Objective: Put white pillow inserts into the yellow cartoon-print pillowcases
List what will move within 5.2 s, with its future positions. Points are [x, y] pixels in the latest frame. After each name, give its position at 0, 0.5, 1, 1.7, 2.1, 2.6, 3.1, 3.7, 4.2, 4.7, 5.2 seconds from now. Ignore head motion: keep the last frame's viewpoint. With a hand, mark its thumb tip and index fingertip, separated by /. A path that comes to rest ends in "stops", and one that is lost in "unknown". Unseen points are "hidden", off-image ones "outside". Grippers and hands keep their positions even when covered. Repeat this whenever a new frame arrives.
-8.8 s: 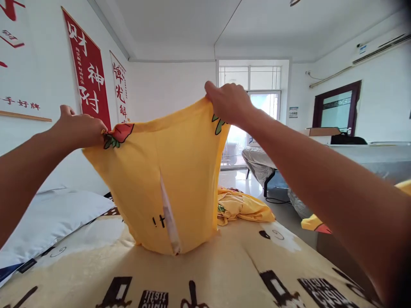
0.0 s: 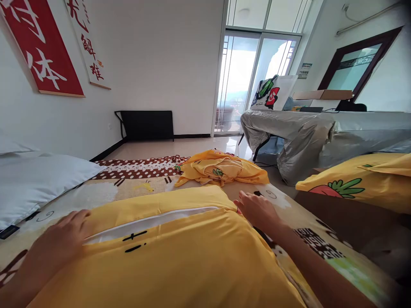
pillow in yellow cartoon-print pillowcase: [164, 252] [160, 220] [162, 220] [153, 229] [157, 227] [161, 221] [165, 219] [164, 220] stops
right hand: [236, 200]/[240, 201] [204, 188]/[204, 193] [211, 204]/[204, 202] [215, 192]/[208, 186] [215, 189]/[211, 189] [220, 188]/[214, 184] [222, 188]/[214, 182] [222, 190]/[216, 184] [224, 189]/[217, 184] [221, 189]/[216, 185] [225, 191]/[219, 187]

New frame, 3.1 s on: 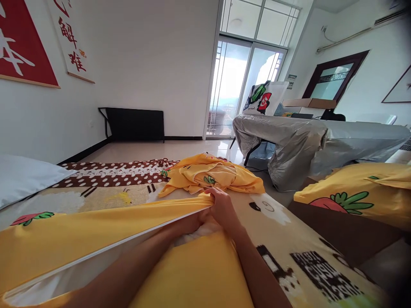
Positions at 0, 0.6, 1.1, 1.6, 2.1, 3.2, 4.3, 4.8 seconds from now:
pillow in yellow cartoon-print pillowcase: [135, 252] [131, 256] [133, 257] [132, 260] [132, 260] [131, 251] [129, 257] [130, 259]
left hand: [209, 218]/[212, 212] [212, 224]/[220, 218] [210, 221]/[212, 212] [207, 212]/[210, 212] [201, 225]/[208, 226] [211, 207]/[214, 200] [205, 210]/[207, 199] [208, 206]/[209, 199]
right hand: [213, 204]/[204, 195] [213, 206]/[207, 198] [216, 206]/[208, 198] [212, 205]/[207, 200] [217, 208]/[210, 202] [214, 205]/[208, 198] [208, 206]/[204, 205] [210, 206]/[205, 204]

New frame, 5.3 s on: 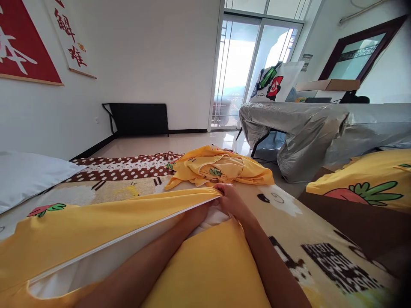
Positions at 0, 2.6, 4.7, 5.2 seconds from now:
pillow in yellow cartoon-print pillowcase: [141, 248] [133, 257] hidden hidden
right hand: [216, 199]/[211, 198] [226, 180]/[222, 179] unknown

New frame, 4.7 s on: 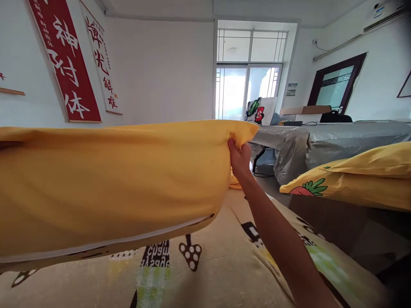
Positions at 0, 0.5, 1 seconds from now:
pillow in yellow cartoon-print pillowcase: [116, 190] [123, 216] [140, 203]
right hand: [231, 139]/[229, 143] [202, 150]/[206, 159] [197, 138]/[203, 148]

